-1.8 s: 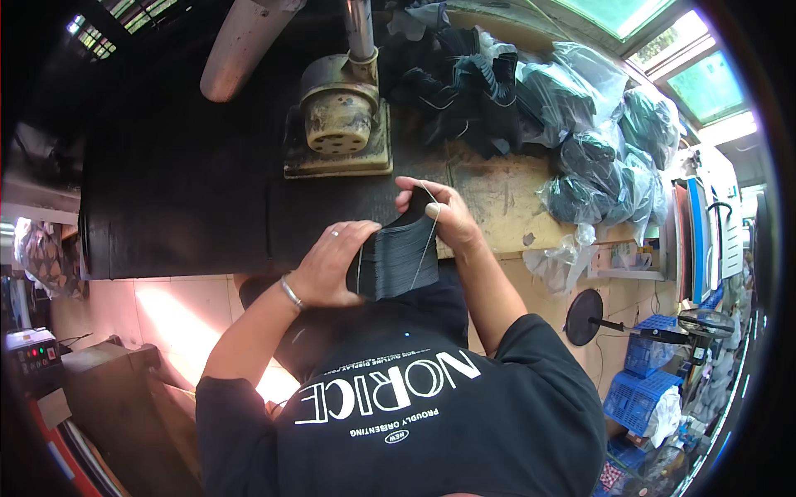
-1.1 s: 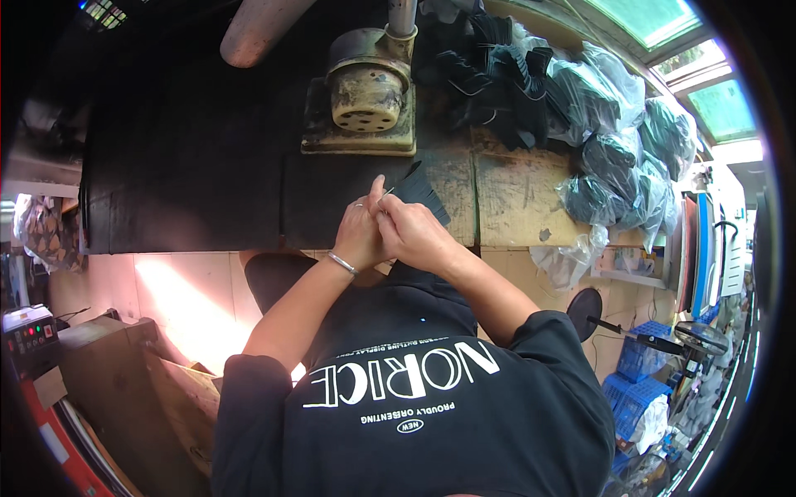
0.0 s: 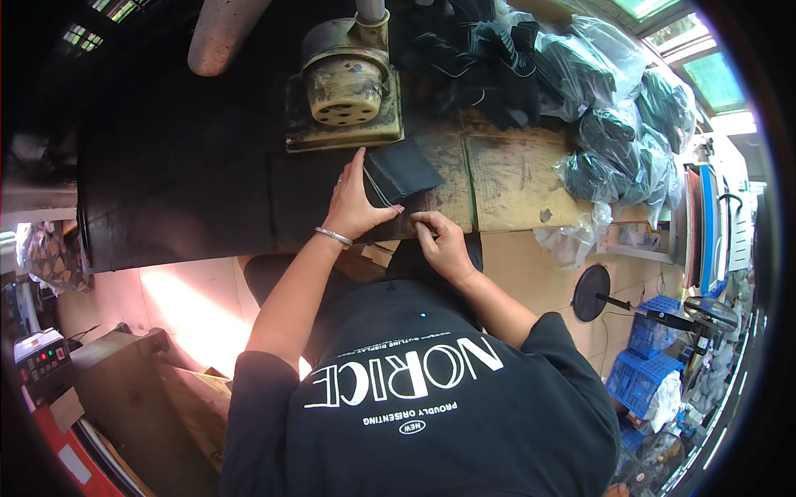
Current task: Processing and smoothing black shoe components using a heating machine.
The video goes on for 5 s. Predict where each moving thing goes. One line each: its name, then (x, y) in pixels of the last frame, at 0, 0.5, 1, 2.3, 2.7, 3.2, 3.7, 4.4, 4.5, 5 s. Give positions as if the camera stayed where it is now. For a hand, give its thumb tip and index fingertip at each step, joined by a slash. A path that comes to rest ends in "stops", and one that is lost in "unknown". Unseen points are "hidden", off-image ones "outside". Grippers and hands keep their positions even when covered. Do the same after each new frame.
stack of black shoe pieces: (400, 173) (402, 173) (403, 172) (260, 185) (149, 188) (142, 210) stops
white rubber band: (376, 186) (376, 186) (376, 180) hidden hidden (140, 216) (140, 209) stops
stack of curved black shoe pieces: (517, 52) (517, 52) (517, 52) (517, 52) (517, 52) (529, 53) (575, 74) (441, 146) (432, 154) (426, 156)
stack of curved black shoe pieces: (525, 52) (525, 52) (525, 52) (525, 52) (525, 52) (550, 52) (590, 75) (461, 145) (451, 153) (445, 151)
white rubber band: hidden hidden hidden hidden hidden hidden (557, 70) (427, 144) (417, 149) (417, 149)
left hand: (398, 213)/(362, 148) (385, 217)/(357, 152) (386, 224)/(354, 149) (275, 219)/(227, 182) (159, 205)/(131, 200) (151, 226)/(121, 234) (299, 217)/(268, 177) (434, 171)/(426, 155) (428, 170)/(426, 163) (434, 185)/(421, 162)
right hand: (415, 226)/(413, 214) (392, 208)/(375, 186) (403, 180)/(365, 178) (364, 232)/(354, 199) (441, 187)/(443, 170) (502, 80)/(547, 51) (566, 86)/(563, 79) (444, 156)/(423, 157) (436, 160)/(415, 157) (434, 156)/(418, 160)

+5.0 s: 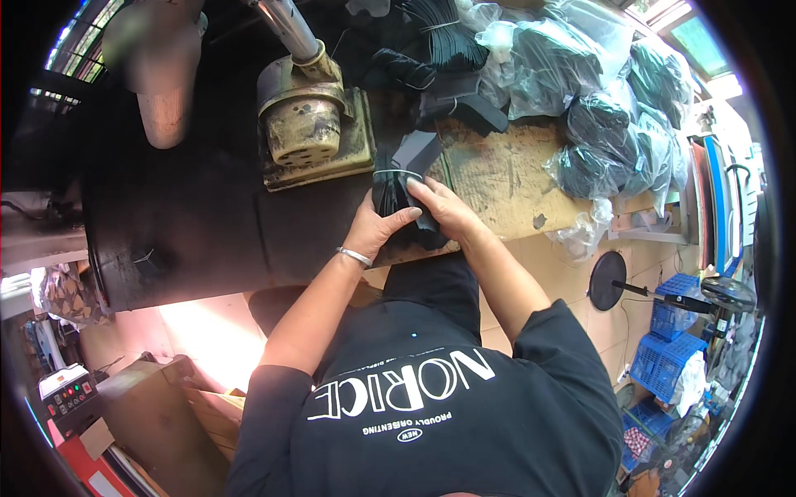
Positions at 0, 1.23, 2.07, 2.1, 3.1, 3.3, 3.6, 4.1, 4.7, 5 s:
stack of curved black shoe pieces: (398, 184) (392, 192) (403, 301) (404, 304) (405, 286) (399, 277) (376, 260) (395, 182) (398, 180) (399, 168)
stack of curved black shoe pieces: (415, 176) (410, 187) (415, 298) (416, 301) (420, 292) (416, 285) (399, 270) (436, 190) stops
white rubber band: (396, 171) (393, 178) (420, 277) (423, 279) (514, 181) (528, 165) stops
left hand: (415, 209)/(402, 184) (401, 230)/(397, 188) (411, 339)/(424, 286) (412, 343)/(426, 288) (399, 342)/(413, 301) (395, 335)/(410, 290) (396, 312)/(394, 262) (404, 198)/(407, 183) (391, 187)/(396, 175) (405, 188)/(402, 174)
right hand: (412, 178)/(401, 181) (422, 194)/(383, 191) (435, 297)/(436, 285) (437, 298)/(438, 288) (523, 230)/(530, 234) (462, 332)/(457, 318) (413, 253)/(382, 267) (436, 176)/(421, 181) (448, 175)/(432, 178) (444, 180)/(429, 181)

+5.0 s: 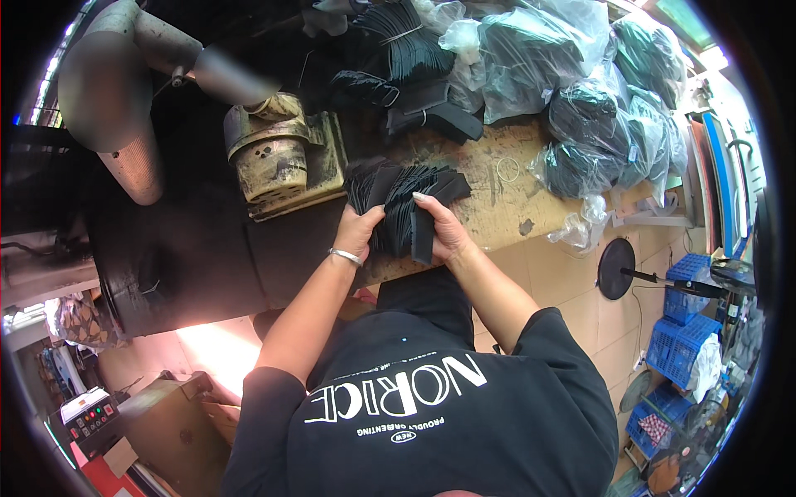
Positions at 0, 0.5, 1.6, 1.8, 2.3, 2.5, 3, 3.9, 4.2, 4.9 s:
stack of curved black shoe pieces: (368, 193) (389, 182) (309, 228) (313, 235) (320, 244) (322, 246) (317, 243) (307, 252) (303, 253) (299, 254)
stack of curved black shoe pieces: (417, 207) (468, 199) (342, 220) stops
left hand: (383, 207)/(381, 191) (393, 185)/(371, 176) (302, 234)/(303, 226) (304, 238)/(308, 228) (302, 238)/(311, 231) (307, 236)/(312, 228) (319, 265)/(291, 223) (323, 272)/(297, 236) (319, 272)/(288, 237) (306, 274)/(296, 244)
right hand: (419, 196)/(405, 198) (468, 194)/(454, 189) (316, 245)/(327, 222) (321, 242)/(330, 223) (340, 257)/(313, 248) (347, 255)/(320, 244) (317, 280)/(307, 254) (330, 275)/(307, 223) (328, 272)/(305, 232) (309, 282)/(311, 240)

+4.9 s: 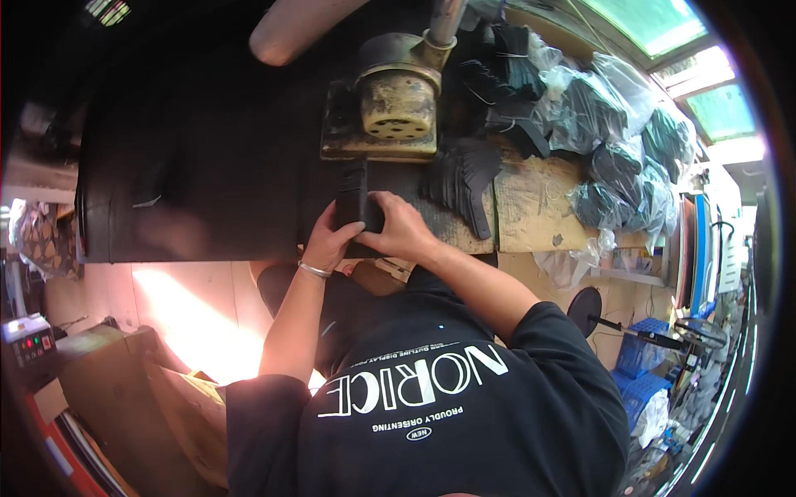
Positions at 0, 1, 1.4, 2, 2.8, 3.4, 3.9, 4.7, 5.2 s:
stack of curved black shoe pieces: (357, 205) (355, 227) (347, 204) (346, 206) (345, 215) (346, 216) (342, 205) (343, 196) (354, 216)
left hand: (360, 228)/(354, 196) (329, 224)/(324, 199) (362, 225)/(347, 197) (358, 227)/(351, 201) (359, 237)/(332, 187) (336, 229)/(329, 182) (358, 226)/(328, 182) (355, 215)/(341, 190) (360, 237)/(342, 190)
right hand: (362, 237)/(373, 196) (387, 224)/(366, 199) (386, 221)/(366, 191) (374, 230)/(362, 183) (373, 237)/(356, 191) (371, 230)/(360, 185) (370, 224)/(358, 180) (368, 227)/(360, 178) (382, 235)/(369, 190)

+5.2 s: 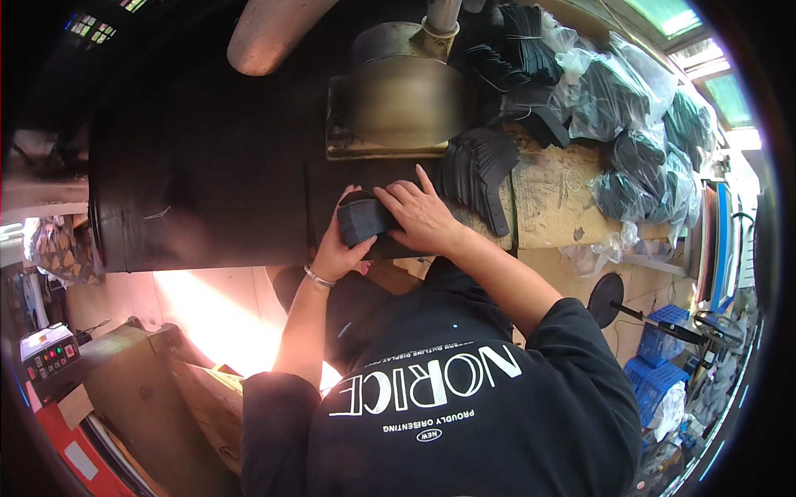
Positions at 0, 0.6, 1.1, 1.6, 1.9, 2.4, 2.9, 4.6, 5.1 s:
stack of curved black shoe pieces: (366, 216) (363, 216) (359, 211) (356, 191) (364, 195) (293, 192) (227, 77) (208, 76) (199, 97)
left hand: (373, 238)/(351, 190) (376, 237)/(356, 193) (369, 234)/(342, 189) (366, 211)/(353, 186) (375, 214)/(358, 189) (291, 209)/(263, 190) (232, 101)/(206, 90) (220, 101)/(189, 91) (209, 119)/(174, 110)
right hand: (396, 233)/(380, 188) (388, 236)/(377, 188) (384, 232)/(377, 183) (380, 227)/(377, 177) (383, 242)/(386, 187) (404, 239)/(404, 191) (398, 239)/(389, 204) (397, 237)/(388, 203) unknown

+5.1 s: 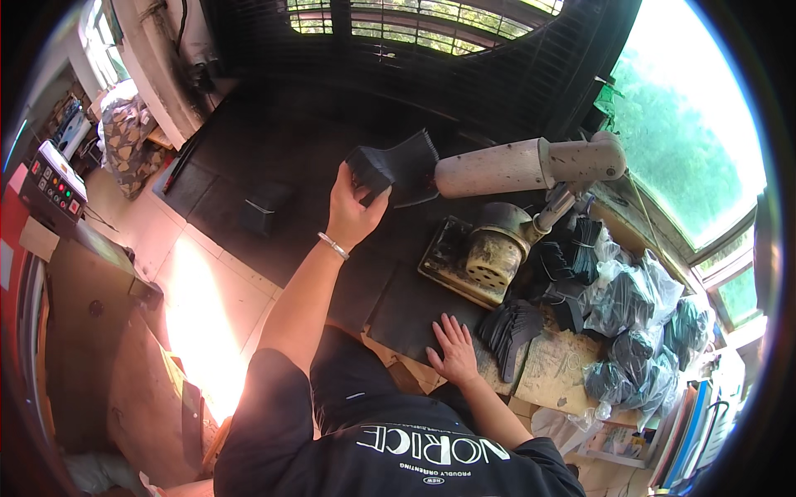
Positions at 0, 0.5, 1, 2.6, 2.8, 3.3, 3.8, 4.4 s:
stack of curved black shoe pieces: (393, 171) (396, 176) (414, 166) (391, 183) (394, 184) (413, 172) (407, 175) (394, 191)
left hand: (388, 190)/(373, 164) (389, 197)/(375, 171) (415, 189)/(402, 163) (386, 206)/(371, 179) (388, 206)/(375, 180) (422, 196)/(411, 167) (414, 198)/(403, 170) (388, 214)/(376, 184)

